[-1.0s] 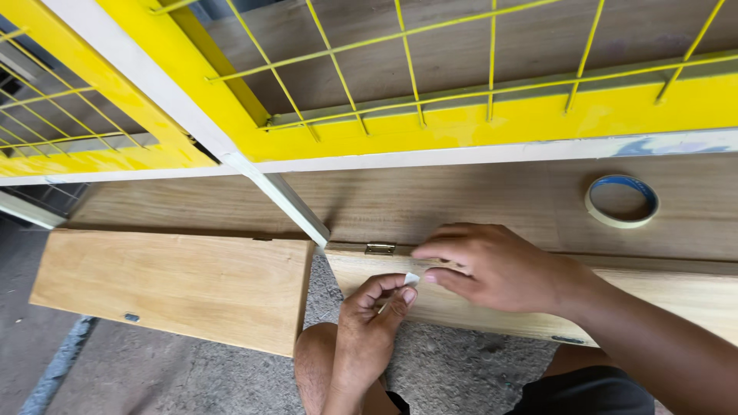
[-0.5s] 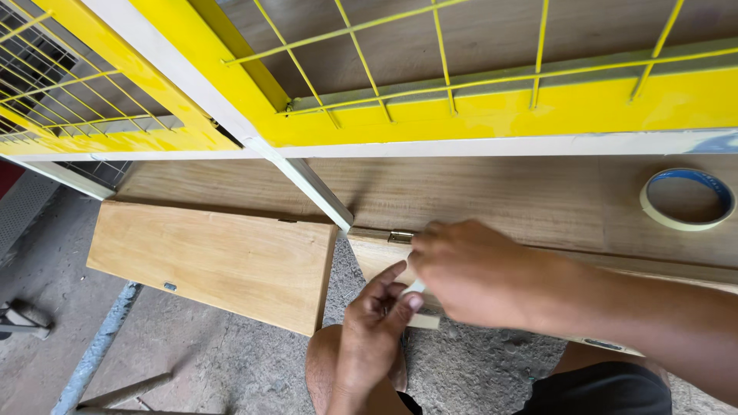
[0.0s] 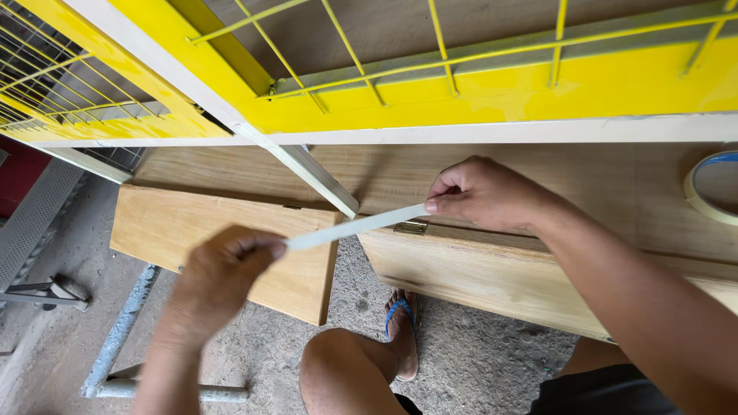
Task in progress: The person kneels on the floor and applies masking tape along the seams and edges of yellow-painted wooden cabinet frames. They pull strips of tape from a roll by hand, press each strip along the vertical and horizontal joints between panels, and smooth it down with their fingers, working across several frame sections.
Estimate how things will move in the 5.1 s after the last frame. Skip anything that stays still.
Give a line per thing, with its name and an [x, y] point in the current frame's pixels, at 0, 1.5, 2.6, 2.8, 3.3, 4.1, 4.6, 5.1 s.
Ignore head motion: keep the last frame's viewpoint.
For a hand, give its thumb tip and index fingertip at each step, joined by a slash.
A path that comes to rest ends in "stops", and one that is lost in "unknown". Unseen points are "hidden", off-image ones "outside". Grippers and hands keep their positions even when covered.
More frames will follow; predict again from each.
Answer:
strip of masking tape: [355, 227] [332, 211] [345, 202] [343, 203] [345, 188] [340, 184] stops
left hand: [278, 250]/[280, 251] [263, 188]/[263, 185] [304, 172]/[296, 153] [307, 177]/[295, 157] [367, 213]/[373, 210] [362, 206]/[356, 207] [362, 206]/[356, 207] [364, 212]/[363, 211]
right hand: [428, 209]/[434, 208] [398, 239]/[401, 238] [334, 185]/[329, 173] [329, 177]/[324, 171] [321, 147]/[320, 127] [304, 141]/[304, 131] [304, 142]/[306, 133] [311, 134]/[309, 125]

